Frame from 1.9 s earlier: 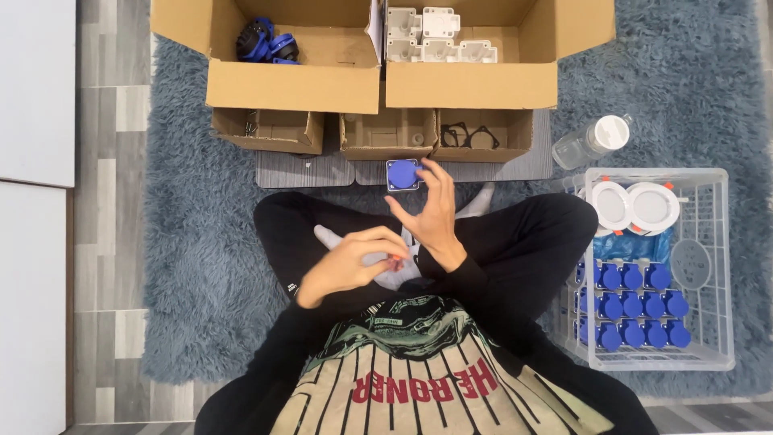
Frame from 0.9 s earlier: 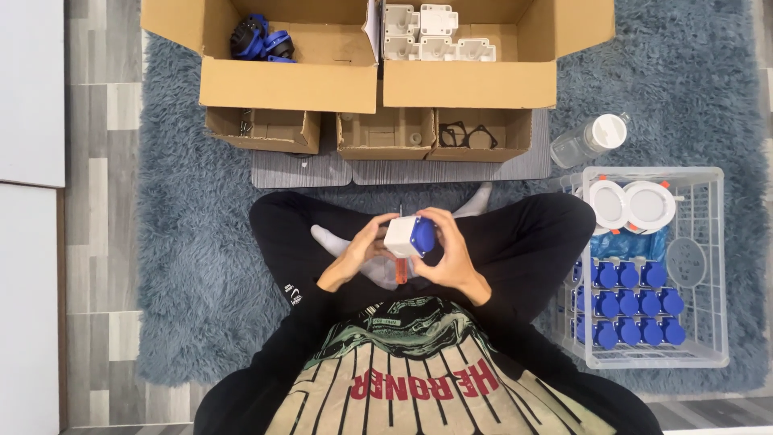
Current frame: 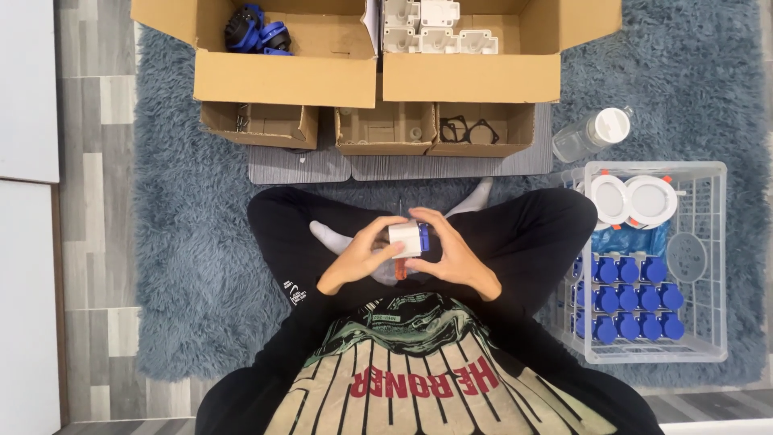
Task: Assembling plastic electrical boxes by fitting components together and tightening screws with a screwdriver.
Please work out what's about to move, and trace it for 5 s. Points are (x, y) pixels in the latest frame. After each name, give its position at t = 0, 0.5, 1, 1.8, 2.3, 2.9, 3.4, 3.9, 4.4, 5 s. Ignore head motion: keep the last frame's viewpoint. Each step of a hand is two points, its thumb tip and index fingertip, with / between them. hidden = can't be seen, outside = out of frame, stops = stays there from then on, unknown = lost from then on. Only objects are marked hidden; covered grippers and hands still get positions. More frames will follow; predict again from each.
white electrical box with blue cap: (408, 239) (410, 236) (411, 230) (406, 235) (411, 230) (415, 227) (419, 233) (417, 231) (437, 231) (589, 247)
left hand: (403, 245)/(408, 221) (402, 243)/(401, 213) (404, 248)/(401, 212) (397, 233)/(400, 211) (407, 247)/(402, 208) (408, 241)/(402, 206) (419, 253)/(415, 218) (406, 241)/(407, 217) (416, 244)/(416, 216) (436, 258)/(448, 236)
right hand: (405, 262)/(410, 215) (405, 255)/(409, 216) (416, 245)/(418, 217) (410, 251)/(412, 219) (417, 237)/(417, 214) (420, 237)/(424, 209) (428, 226)/(419, 211) (414, 250)/(419, 213) (432, 251)/(440, 206) (581, 270)/(590, 244)

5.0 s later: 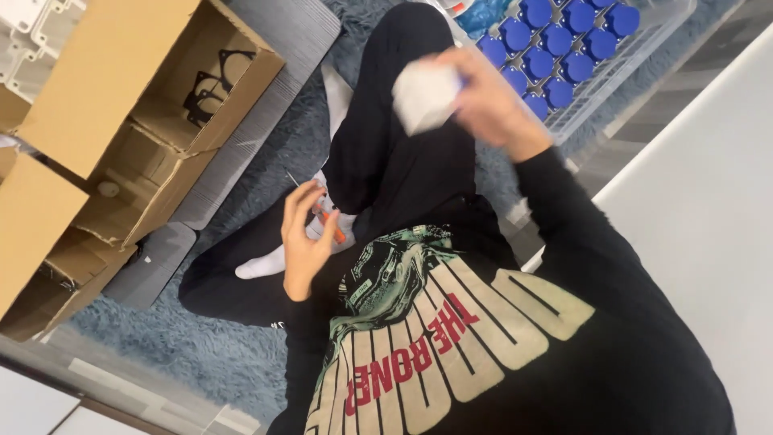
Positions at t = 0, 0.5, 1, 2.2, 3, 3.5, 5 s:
white electrical box with blue cap: (429, 94) hidden hidden outside stops
blue and black socket insert: hidden hidden hidden hidden outside (190, 234) (231, 173)
left hand: (336, 217)/(324, 192) (312, 199)/(304, 186) (313, 198)/(307, 187) (23, 136)/outside outside (224, 241)/(166, 222) (265, 185)/(226, 186)

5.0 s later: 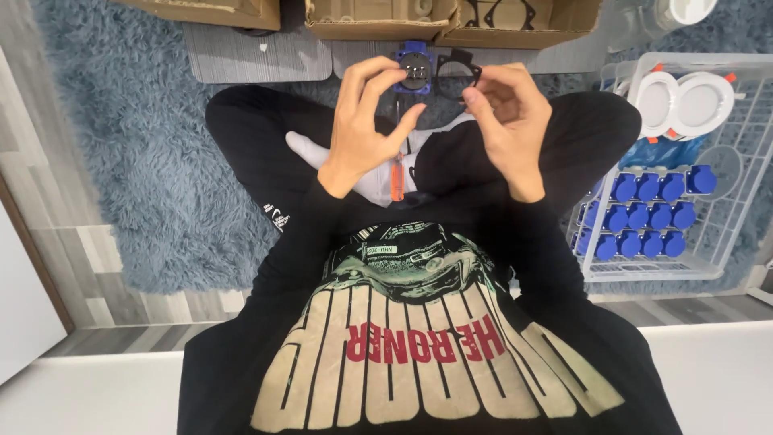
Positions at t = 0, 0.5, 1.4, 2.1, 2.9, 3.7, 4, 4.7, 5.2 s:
blue and black socket insert: (414, 69) (419, 71) (421, 79) (418, 79) (418, 77) (414, 92) (384, 130) (354, 138) (358, 136)
black gasket: (455, 76) (428, 99) (421, 75) (418, 76) (418, 74) (414, 89) (384, 129) (355, 140) (359, 137)
left hand: (421, 108)/(405, 75) (418, 125)/(425, 115) (405, 98)/(410, 90) (403, 94)/(408, 90) (400, 103)/(398, 98) (410, 113)/(404, 62) (408, 145)/(375, 106) (336, 137)/(345, 102) (336, 125)/(345, 96)
right hand: (465, 95)/(479, 72) (443, 108)/(460, 87) (436, 102)/(439, 95) (434, 95)/(436, 90) (436, 102)/(433, 98) (479, 75)/(475, 80) unknown

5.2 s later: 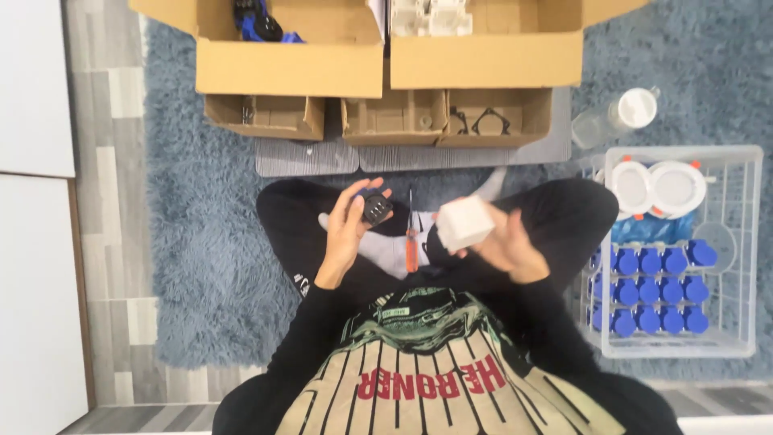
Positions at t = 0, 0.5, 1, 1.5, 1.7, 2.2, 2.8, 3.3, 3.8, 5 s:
blue and black socket insert: (374, 208) (401, 226) (421, 230) (387, 217) (362, 211) (350, 215) (349, 225) (354, 224) (357, 227) (365, 221)
white plastic box housing: (464, 224) (425, 225) (438, 227) (405, 213) (370, 197) (363, 204) (365, 217) (371, 219) (375, 223) (386, 220)
left hand: (358, 199)/(366, 181) (413, 251)/(402, 211) (428, 250)/(431, 219) (398, 218)/(393, 184) (376, 212)/(366, 184) (354, 209)/(353, 188) (361, 218)/(359, 203) (368, 220)/(365, 205) (366, 219)/(370, 208) (376, 213)/(383, 203)
right hand: (523, 207)/(457, 199) (417, 249)/(419, 208) (426, 244)/(424, 210) (399, 228)/(388, 195) (378, 202)/(373, 148) (327, 109)/(349, 105) (336, 89)/(358, 93) (330, 89)/(346, 80) (332, 80)/(343, 73) (412, 213)/(410, 202)

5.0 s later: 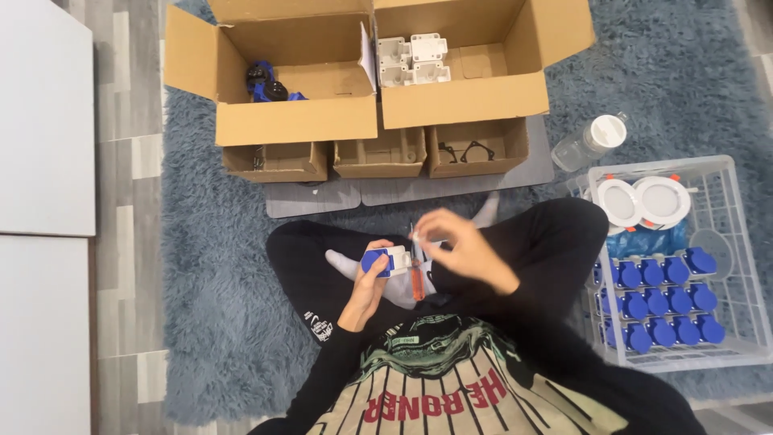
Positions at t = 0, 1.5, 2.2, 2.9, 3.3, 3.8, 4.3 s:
orange-handled screwdriver: (414, 266) hidden (415, 272) (441, 243) (359, 198) (284, 172) (282, 150)
blue and black socket insert: (376, 262) (422, 267) (400, 222) (396, 191) (396, 186) (398, 189) (401, 193)
white plastic box housing: (395, 260) (417, 249) (406, 218) (398, 196) (396, 192) (398, 195) (400, 197)
left hand: (386, 253)/(391, 244) (441, 274)/(420, 240) (423, 239)/(402, 203) (416, 211)/(389, 173) (414, 204)/(384, 169) stops
right hand: (420, 248)/(417, 238) (431, 235)/(421, 249) (428, 283)/(408, 269) (442, 243)/(443, 220) (410, 171)/(427, 142) (325, 147)/(320, 129) (315, 136)/(311, 113)

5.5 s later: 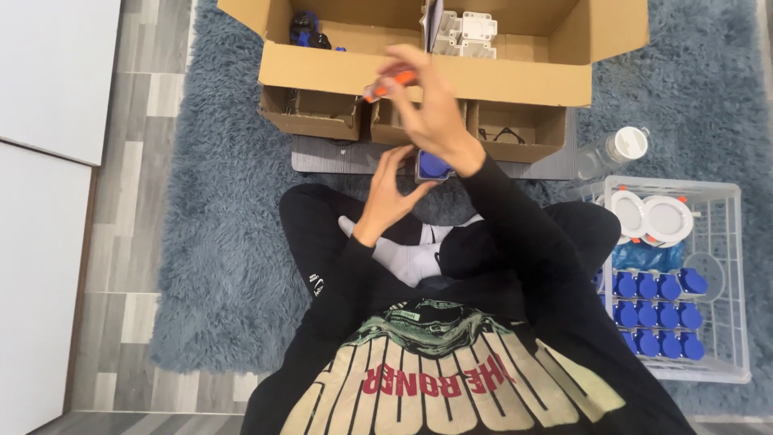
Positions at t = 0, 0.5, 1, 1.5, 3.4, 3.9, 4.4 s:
orange-handled screwdriver: (373, 93) (449, 153) (471, 194) (481, 202) hidden (470, 132) (467, 127)
blue and black socket insert: (435, 163) (429, 172) (429, 172) (429, 172) (428, 184) stops
white plastic box housing: (432, 170) (427, 179) (427, 179) (427, 179) (426, 191) stops
small metal screw: hidden (357, 166) (387, 197) (395, 205) hidden (444, 171) (448, 169)
left hand: (434, 185)/(412, 145) (358, 176)/(350, 149) (382, 201)/(383, 193) (391, 207)/(389, 203) (442, 201)/(423, 172) stops
right hand: (384, 82)/(389, 49) (514, 143)/(523, 124) (529, 189)/(536, 174) (526, 203)/(543, 184) unknown

